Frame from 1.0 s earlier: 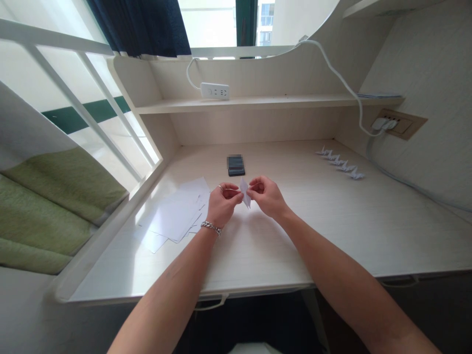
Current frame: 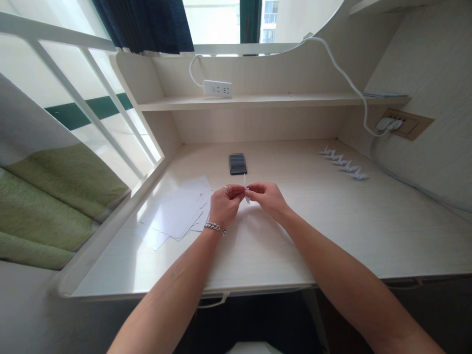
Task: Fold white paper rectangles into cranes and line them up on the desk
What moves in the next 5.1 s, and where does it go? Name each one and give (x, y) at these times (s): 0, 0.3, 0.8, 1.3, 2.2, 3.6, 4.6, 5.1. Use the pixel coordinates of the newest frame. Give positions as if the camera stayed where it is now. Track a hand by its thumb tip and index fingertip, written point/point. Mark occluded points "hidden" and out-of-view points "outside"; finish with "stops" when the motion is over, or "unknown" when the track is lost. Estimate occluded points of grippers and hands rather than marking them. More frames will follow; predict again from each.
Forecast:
left hand: (246, 194)/(245, 190) (246, 194)/(245, 189) (248, 196)/(244, 193) (247, 198)/(245, 195) (244, 193)/(244, 192) (248, 192)/(245, 196) (243, 188)/(240, 188) (243, 188)/(235, 186)

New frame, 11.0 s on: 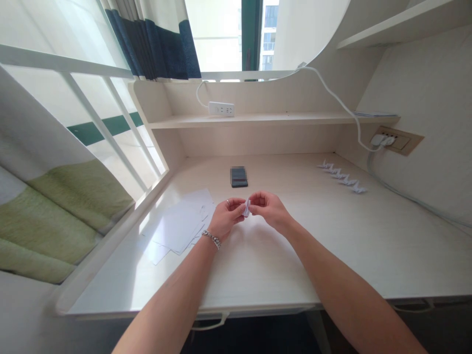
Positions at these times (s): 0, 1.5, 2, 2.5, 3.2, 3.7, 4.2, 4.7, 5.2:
right hand: (247, 207)/(251, 201) (250, 207)/(244, 209) (248, 204)/(249, 206) (246, 204)/(249, 206) (247, 204)/(248, 208) (250, 203)/(250, 208) (251, 199)/(252, 203) (249, 204)/(248, 208) (250, 203)/(248, 207)

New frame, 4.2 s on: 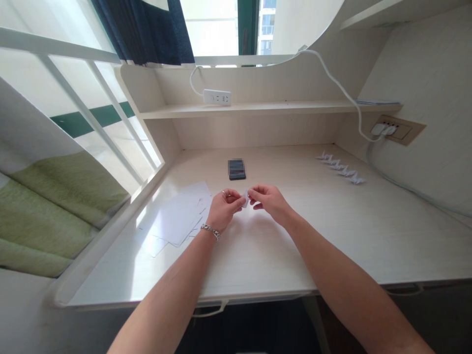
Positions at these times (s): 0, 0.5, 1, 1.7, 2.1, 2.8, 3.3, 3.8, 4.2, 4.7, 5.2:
left hand: (247, 199)/(239, 198) (248, 198)/(242, 202) (246, 193)/(243, 200) (246, 198)/(243, 198) (246, 200)/(243, 201) (245, 195)/(238, 198) (245, 194)/(241, 204) (247, 200)/(243, 208) (248, 196)/(245, 205) (243, 191)/(240, 199) (241, 190)/(239, 198)
right hand: (248, 191)/(249, 196) (246, 197)/(245, 201) (247, 195)/(246, 200) (251, 192)/(249, 197) (249, 200)/(246, 200) (245, 196)/(247, 200) (245, 198)/(251, 204) (247, 202)/(251, 209) (248, 197)/(252, 204) (251, 189)/(250, 196) (253, 186)/(251, 195)

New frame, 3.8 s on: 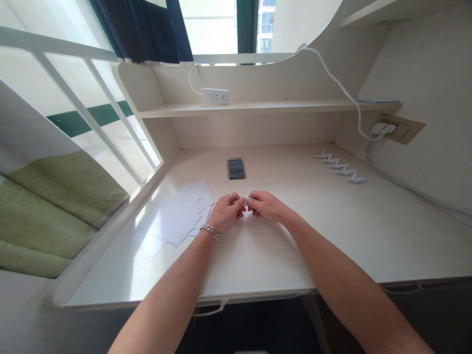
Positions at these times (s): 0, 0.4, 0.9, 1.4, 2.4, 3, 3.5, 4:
white paper crane: (246, 202) (246, 198) (245, 191) (245, 190) (250, 192) stops
left hand: (247, 199)/(243, 207) (247, 195)/(244, 204) (242, 190)/(240, 198) (241, 189)/(238, 197) (246, 191)/(243, 199) (242, 190)/(239, 198) (242, 189)/(238, 195) (242, 189)/(238, 199)
right hand: (247, 201)/(250, 208) (247, 196)/(251, 203) (250, 188)/(250, 196) (252, 185)/(251, 194) (262, 175)/(267, 191) (253, 184)/(259, 192) stops

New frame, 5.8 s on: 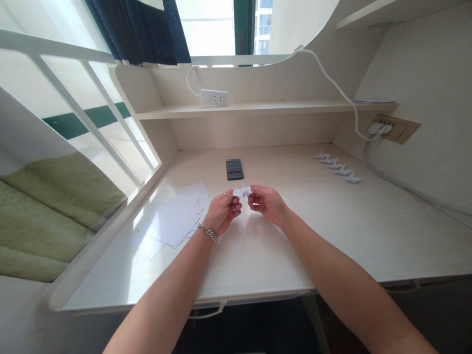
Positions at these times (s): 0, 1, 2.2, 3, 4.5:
white paper crane: (243, 192) (243, 191) (247, 188) (355, 183) (366, 181)
left hand: (237, 189)/(235, 199) (236, 189)/(232, 197) (243, 193)/(238, 200) (255, 203)/(249, 209) (257, 204)/(249, 208)
right hand: (250, 186)/(252, 193) (253, 182)/(255, 191) (250, 189)/(250, 193) (358, 185)/(355, 186) (366, 188)/(368, 185)

